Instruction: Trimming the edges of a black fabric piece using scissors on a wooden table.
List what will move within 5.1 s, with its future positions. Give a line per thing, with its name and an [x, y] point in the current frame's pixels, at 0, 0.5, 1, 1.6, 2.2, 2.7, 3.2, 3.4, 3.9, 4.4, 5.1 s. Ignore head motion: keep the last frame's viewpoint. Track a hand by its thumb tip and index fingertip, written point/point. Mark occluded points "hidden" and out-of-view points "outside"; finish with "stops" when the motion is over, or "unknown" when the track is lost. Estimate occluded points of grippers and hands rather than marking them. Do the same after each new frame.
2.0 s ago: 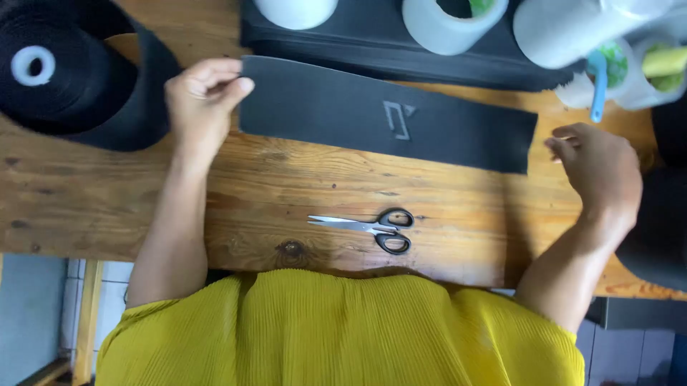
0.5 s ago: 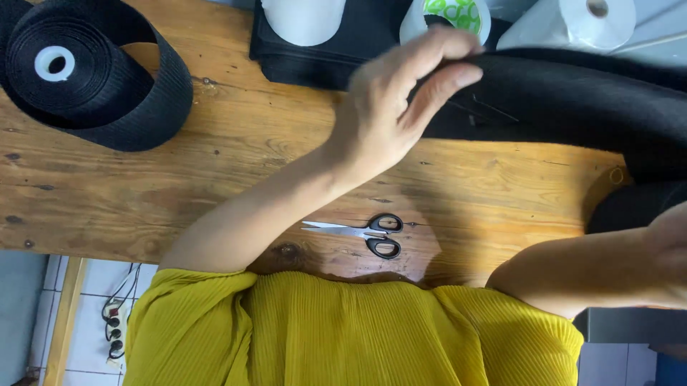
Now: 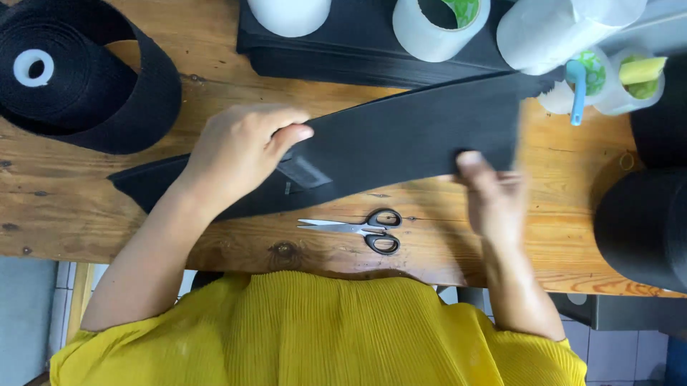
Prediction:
black fabric strip: [343, 150] [282, 169] [261, 184] [258, 185] [258, 183] [259, 183] [255, 178] stops
black-handled scissors: [359, 228] [359, 228] [359, 228] [359, 228] [359, 228] [359, 228] [359, 228] [365, 222] [370, 219] stops
left hand: [306, 131]/[305, 125] [299, 135]/[309, 121] [395, 122]/[389, 114] [396, 125]/[395, 121] [400, 128]/[389, 121] [400, 134]/[385, 126] [396, 126]/[378, 123] [395, 125]/[376, 121] [397, 128]/[378, 124] [399, 136]/[384, 128] [399, 130]/[382, 118]
right hand: [467, 156]/[475, 143] [396, 163]/[399, 168] [385, 175]/[389, 181] [412, 166]/[405, 180] [411, 163]/[402, 173] [416, 160]/[402, 163] [380, 242]/[382, 231] [391, 236]/[394, 219] [410, 172]/[414, 165] [402, 168]/[402, 177] [395, 238]/[396, 221]

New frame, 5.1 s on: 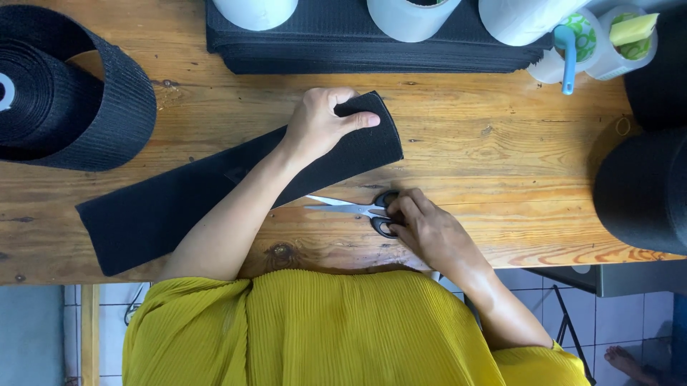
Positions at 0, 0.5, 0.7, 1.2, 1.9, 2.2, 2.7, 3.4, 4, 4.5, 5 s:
black-handled scissors: [365, 210] [423, 203] [479, 147] [427, 120] [418, 106] [407, 138] [402, 141] stops
left hand: [386, 118]/[368, 107] [381, 111]/[362, 110] [383, 115]/[364, 112] [392, 125]/[365, 130] [363, 102]/[345, 109] [367, 98]/[346, 107] [370, 103]/[352, 104] [367, 104]/[352, 106] [367, 100]/[354, 103] [365, 99]/[353, 102] [369, 107]/[353, 112]
right hand: [393, 229]/[392, 211] [445, 220]/[442, 202] [438, 178]/[450, 158] [391, 139]/[407, 127] [397, 144]/[409, 131] [403, 171]/[427, 159] [403, 179]/[428, 169] [394, 179]/[419, 171] [399, 175]/[421, 171] [402, 169]/[424, 165] [398, 172]/[423, 164]

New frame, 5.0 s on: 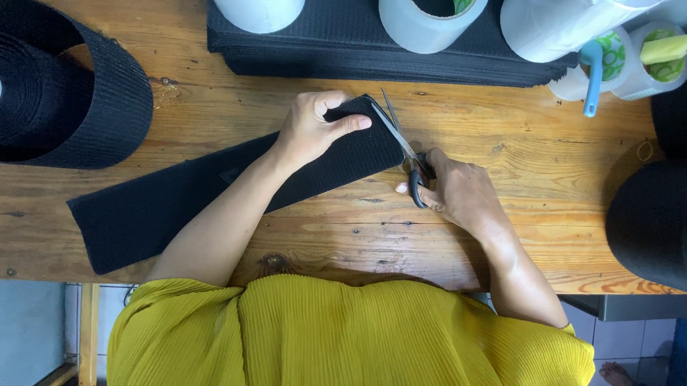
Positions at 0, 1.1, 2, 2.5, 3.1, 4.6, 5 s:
right hand: [401, 186]/[427, 179] [400, 184]/[428, 173] [407, 185]/[432, 176] [401, 190]/[429, 179] [402, 188]/[429, 177] [414, 171]/[434, 167] [409, 185]/[431, 172]

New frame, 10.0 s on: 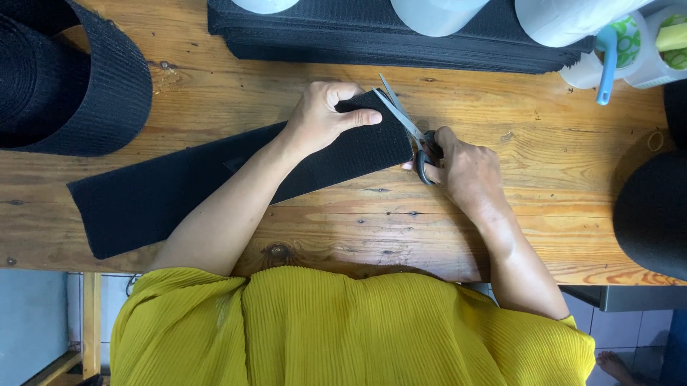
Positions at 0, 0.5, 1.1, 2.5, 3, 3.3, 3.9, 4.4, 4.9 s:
black-handled scissors: [411, 128] [411, 127] [410, 125] [408, 125] [408, 123] [408, 121] [413, 116] [489, 100] [484, 101]
left hand: [387, 116]/[372, 114] [387, 115]/[372, 113] [388, 118]/[372, 116] [388, 114]/[369, 115] [387, 116]/[367, 116] [391, 117]/[369, 118] [391, 123]/[373, 121] [393, 120]/[371, 120] [385, 123]/[360, 127]
right hand: [417, 165]/[441, 156] [415, 165]/[439, 157] [418, 163]/[438, 154] [415, 164]/[438, 152] [416, 163]/[437, 150] [413, 159]/[436, 147] [419, 153]/[436, 143] [442, 123]/[450, 119] [439, 119]/[449, 115]

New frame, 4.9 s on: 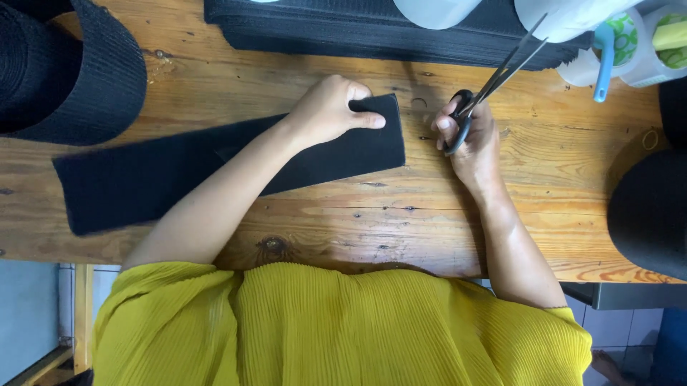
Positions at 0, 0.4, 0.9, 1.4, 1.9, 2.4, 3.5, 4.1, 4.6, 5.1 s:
black fabric strip: [228, 162] [218, 156] [217, 155] [215, 157] [218, 156] [221, 156] [213, 157] stops
black-handled scissors: [481, 95] [469, 98] [456, 106] [428, 130] [419, 132] [424, 125] [437, 123] [413, 130] [418, 127] [422, 124]
left hand: [382, 117]/[356, 120] [378, 123]/[339, 114] [374, 125]/[341, 107] [375, 129]/[340, 129] [378, 116]/[368, 126] [380, 115]/[340, 115] [371, 139]/[364, 93] [373, 130]/[368, 97] [377, 126]/[390, 93] [378, 125]/[379, 115]
right hand: [436, 113]/[446, 109] [428, 120]/[441, 116] [410, 134]/[427, 122] [383, 160]/[399, 142] [382, 161]/[396, 142] [384, 153]/[404, 140] [413, 160]/[414, 142] [386, 162]/[395, 155] [390, 155]/[397, 151] [391, 153]/[398, 151]

